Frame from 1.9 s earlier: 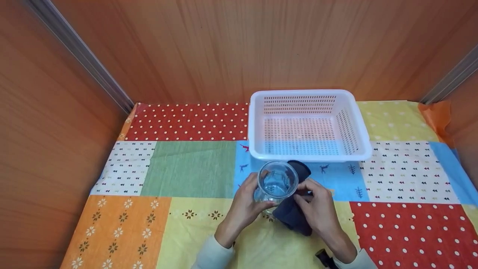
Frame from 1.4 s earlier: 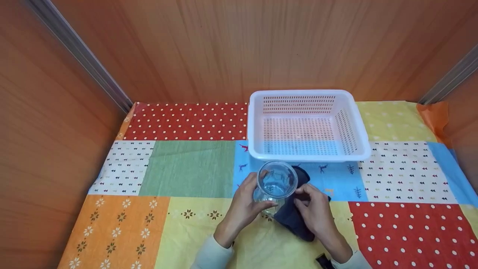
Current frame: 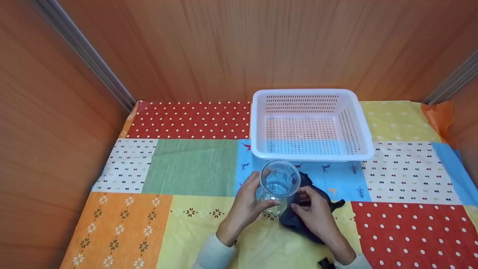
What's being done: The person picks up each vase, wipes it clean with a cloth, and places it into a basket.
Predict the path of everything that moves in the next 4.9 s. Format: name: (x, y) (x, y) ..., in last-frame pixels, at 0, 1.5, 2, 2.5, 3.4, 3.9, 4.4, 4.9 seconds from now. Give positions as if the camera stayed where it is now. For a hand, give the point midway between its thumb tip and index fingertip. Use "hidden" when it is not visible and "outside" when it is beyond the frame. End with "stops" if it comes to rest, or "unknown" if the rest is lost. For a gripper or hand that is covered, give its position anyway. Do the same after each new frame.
dark cloth with pink lining: (302, 211) (333, 205) (313, 225) (312, 238) (310, 236) (313, 243) (309, 244) (308, 244)
right hand: (290, 200) (346, 200) (306, 232) (305, 218) (297, 211) (301, 226) stops

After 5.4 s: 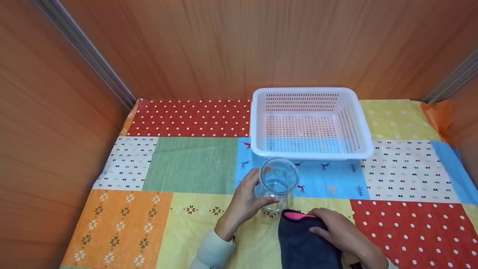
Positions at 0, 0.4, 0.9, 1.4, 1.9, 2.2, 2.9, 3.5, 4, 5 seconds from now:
clear glass vase: (276, 186) (276, 186) (277, 186) (277, 186) (276, 186) (277, 186) (276, 186) (275, 186) (276, 183) (273, 137)
left hand: (272, 184) (271, 185) (273, 183) (275, 183) (276, 184) (275, 184) (275, 184) (275, 185) (276, 182) (269, 133)
right hand: (303, 225) (300, 227) (330, 182) (356, 151) (352, 155) (350, 157) (341, 158) stops

